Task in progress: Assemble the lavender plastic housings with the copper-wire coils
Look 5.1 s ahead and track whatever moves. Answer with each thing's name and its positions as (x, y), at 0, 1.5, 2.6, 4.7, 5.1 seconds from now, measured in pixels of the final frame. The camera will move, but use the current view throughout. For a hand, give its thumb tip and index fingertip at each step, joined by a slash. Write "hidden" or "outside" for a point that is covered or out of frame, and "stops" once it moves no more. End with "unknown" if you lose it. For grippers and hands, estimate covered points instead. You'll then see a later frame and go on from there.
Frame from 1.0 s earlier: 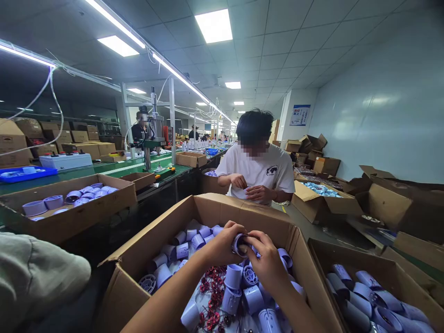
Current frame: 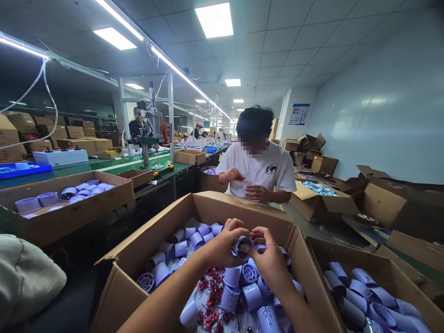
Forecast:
lavender plastic housing: (243, 247) (247, 239) (249, 239) hidden hidden
lavender plastic housing: hidden hidden hidden (213, 246) (214, 229)
left hand: (246, 261)/(252, 241) (254, 245)/(249, 220) (249, 244)/(247, 226) (220, 233)/(216, 239) (219, 222)/(217, 220)
right hand: (243, 242)/(249, 234) (251, 248)/(246, 231) (248, 247)/(249, 231) (219, 331)/(206, 317) (214, 278)/(221, 281)

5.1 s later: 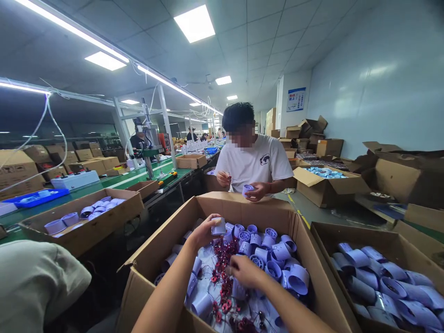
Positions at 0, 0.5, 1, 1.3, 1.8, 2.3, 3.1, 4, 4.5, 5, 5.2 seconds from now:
lavender plastic housing: (218, 227) (228, 244) (227, 240) (231, 246) (233, 247) (231, 242) (232, 243) (231, 226) (228, 224) (230, 232) (230, 232)
red copper-wire coil: (228, 271) (246, 224) (244, 225) (243, 225) (246, 223) (243, 222) (258, 231) (255, 225) (253, 234) (247, 238) (248, 238)
left hand: (221, 220)/(220, 218) (228, 246)/(243, 228) (229, 242)/(241, 226) (234, 251)/(246, 231) (237, 253)/(247, 229) (234, 248)/(244, 226) (236, 250)/(247, 226) (239, 241)/(237, 216) (234, 236)/(231, 214) (230, 247)/(234, 227) (230, 246)/(234, 226)
right hand: (224, 272)/(230, 273) (243, 231)/(244, 238) (250, 226)/(251, 233) (250, 227)/(249, 233) (249, 228)/(249, 235) (248, 230)/(249, 238) (260, 217)/(254, 230) (249, 230)/(253, 226) (246, 237)/(245, 233) (240, 241)/(237, 239) (241, 242)/(238, 240)

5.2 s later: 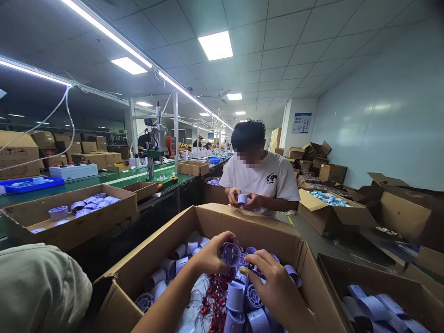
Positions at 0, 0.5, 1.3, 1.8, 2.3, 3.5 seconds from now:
lavender plastic housing: (230, 254) (230, 255) (238, 267) (240, 271) (247, 259) (240, 268)
red copper-wire coil: (250, 265) (251, 265) (244, 269) (240, 272) hidden hidden
left hand: (229, 272)/(235, 248) (229, 274)/(236, 250) (238, 290)/(249, 263) (236, 298)/(242, 250) (253, 263)/(247, 248) (244, 270)/(241, 252)
right hand: (243, 269)/(240, 265) (247, 268)/(240, 265) (247, 274)/(236, 276) (245, 288)/(236, 254) (246, 264)/(247, 251) (238, 270)/(238, 253)

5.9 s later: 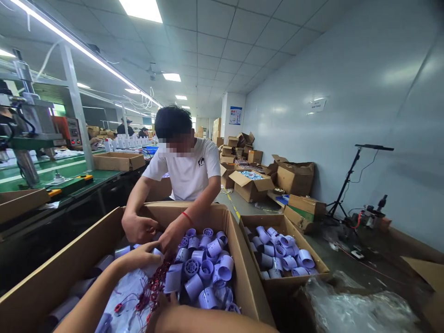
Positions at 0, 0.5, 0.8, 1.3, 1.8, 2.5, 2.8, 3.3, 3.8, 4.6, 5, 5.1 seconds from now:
lavender plastic housing: (153, 261) (152, 265) (150, 266) (149, 252) (167, 258) (166, 258) (168, 256) (164, 257) (160, 234) (166, 245) stops
red copper-wire coil: hidden hidden hidden (182, 237) (180, 245) hidden hidden hidden (191, 229) (173, 240) (170, 243) (170, 244)
left hand: (160, 258)/(166, 249) (160, 265)/(164, 257) (161, 265)/(165, 256) (154, 248)/(163, 239) (180, 247)/(184, 247) (183, 243)/(187, 243) (175, 235)/(181, 244) (175, 254)/(180, 241) (171, 244)/(167, 225) (163, 257)/(172, 232) (167, 262)/(175, 235) (168, 262)/(175, 235)

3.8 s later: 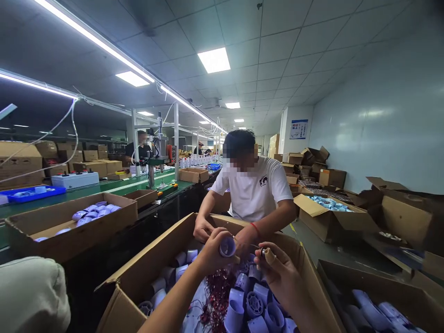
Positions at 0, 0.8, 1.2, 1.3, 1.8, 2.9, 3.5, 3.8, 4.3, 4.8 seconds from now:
lavender plastic housing: (227, 246) (232, 260) (233, 263) (233, 263) (236, 261) (239, 258) (242, 260) (240, 263) stops
red copper-wire coil: (263, 253) (243, 259) (240, 261) (240, 262) hidden (239, 258) hidden hidden hidden hidden
left hand: (237, 261)/(233, 238) (229, 272)/(238, 249) (233, 279)/(241, 253) (233, 280)/(241, 253) (237, 273)/(242, 253) (238, 281)/(243, 241) (246, 266)/(244, 239) (240, 268)/(237, 245) (245, 267)/(232, 253) (243, 269)/(239, 251)
right hand: (266, 252)/(261, 246) (247, 256)/(244, 254) (243, 259)/(240, 257) (241, 260)/(239, 258) (242, 265)/(234, 260) (239, 275)/(239, 246) (253, 273)/(239, 248) (253, 274)/(235, 251) (255, 277)/(240, 252) (252, 275)/(239, 251)

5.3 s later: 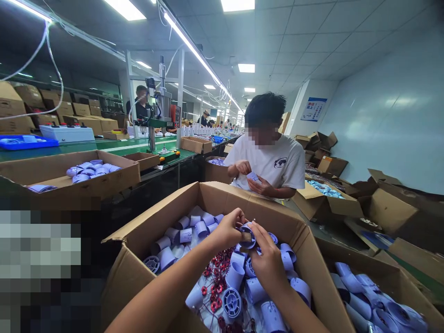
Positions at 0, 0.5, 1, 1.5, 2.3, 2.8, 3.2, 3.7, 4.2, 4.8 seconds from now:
lavender plastic housing: (247, 237) (245, 236) (254, 231) (248, 232) (245, 233) (246, 232) (250, 229) (250, 232) (246, 235) (248, 235)
left hand: (248, 239)/(242, 225) (241, 238)/(241, 224) (260, 234)/(253, 220) (250, 235)/(243, 222) (247, 235)/(242, 223) (250, 232)/(242, 222) (254, 230)/(244, 221) (260, 232)/(242, 221) (250, 236)/(243, 223) (258, 233)/(243, 224)

